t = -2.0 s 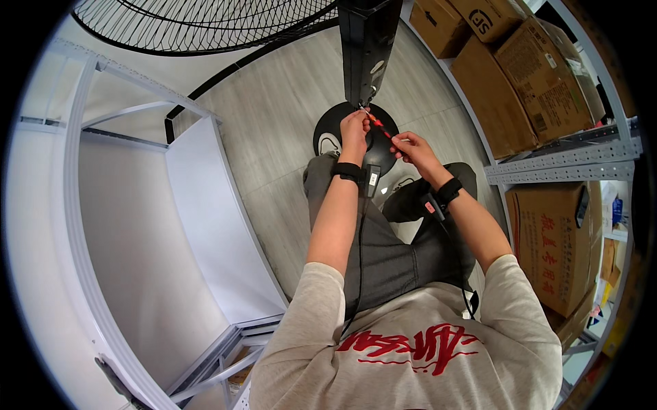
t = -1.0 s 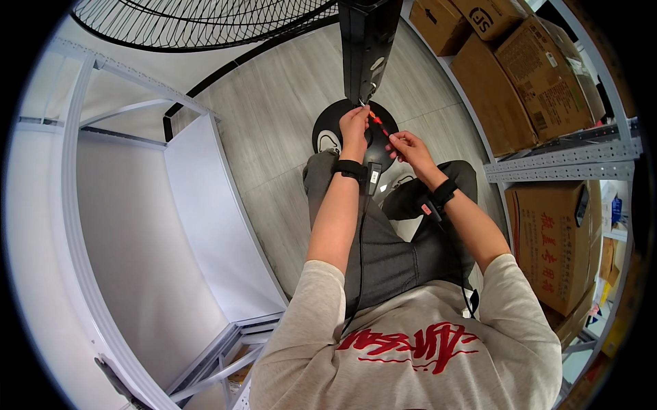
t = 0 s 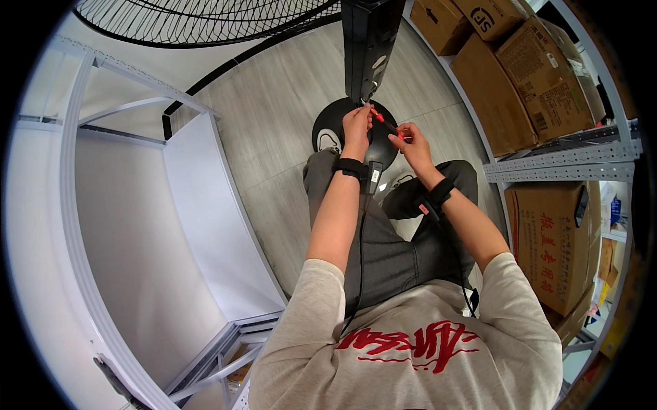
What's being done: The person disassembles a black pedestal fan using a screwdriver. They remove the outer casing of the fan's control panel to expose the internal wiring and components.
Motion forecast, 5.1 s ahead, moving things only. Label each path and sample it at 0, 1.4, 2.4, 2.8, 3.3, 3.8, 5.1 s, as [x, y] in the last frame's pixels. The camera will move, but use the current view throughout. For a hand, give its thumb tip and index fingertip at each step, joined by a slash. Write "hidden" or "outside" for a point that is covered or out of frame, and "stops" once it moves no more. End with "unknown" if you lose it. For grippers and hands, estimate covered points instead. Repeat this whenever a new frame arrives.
red and black screwdriver: [385, 122] [383, 126] [402, 128] [407, 110] [402, 105] stops
left hand: [368, 103]/[372, 106] [364, 107]/[371, 103] [349, 105]/[357, 106] [347, 106]/[353, 103] [347, 105]/[354, 104] [350, 106]/[355, 104] [354, 106]/[358, 106]
right hand: [391, 132]/[395, 130] [392, 133]/[390, 139] [414, 135]/[411, 138] [419, 116]/[415, 120] [415, 111]/[411, 114] [412, 110]/[407, 112] [409, 109]/[404, 109]

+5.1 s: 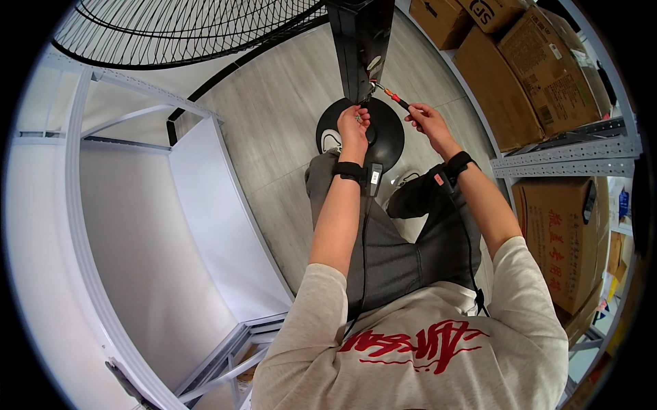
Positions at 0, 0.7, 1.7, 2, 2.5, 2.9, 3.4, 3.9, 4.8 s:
right hand: [411, 107]/[406, 108] [416, 106]/[413, 120] [414, 107]/[409, 110] [418, 109]/[412, 109] [419, 106]/[413, 109] [421, 105]/[410, 114] [421, 104]/[410, 112] [420, 105]/[411, 114] [416, 109]/[414, 108]

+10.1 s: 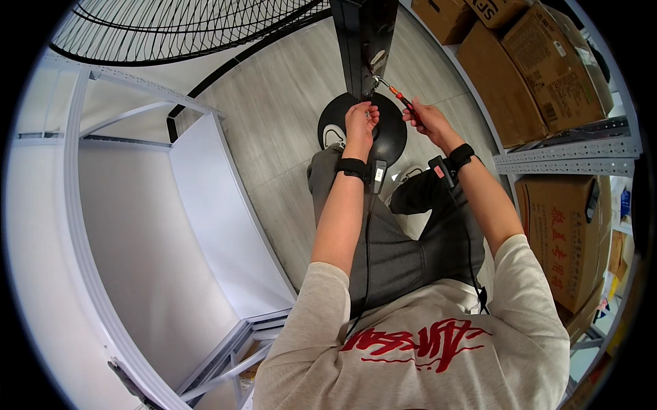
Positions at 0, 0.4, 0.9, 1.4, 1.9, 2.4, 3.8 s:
red and black screwdriver: [403, 99] [410, 107] [404, 126] [384, 121] [99, 217] [90, 331] [84, 310]
small silver screws: [368, 115] [370, 115] [373, 113] [343, 126] hidden hidden hidden
left hand: [366, 103]/[369, 102] [368, 104]/[370, 101] [369, 102]/[374, 102] [341, 117]/[345, 113] [116, 246]/[120, 245] [113, 347]/[112, 348] [111, 338]/[104, 331]
right hand: [407, 102]/[406, 109] [416, 113]/[418, 114] [410, 132]/[411, 132] [390, 125]/[394, 124] [106, 215]/[116, 208] [93, 336]/[97, 317] [87, 314]/[94, 303]

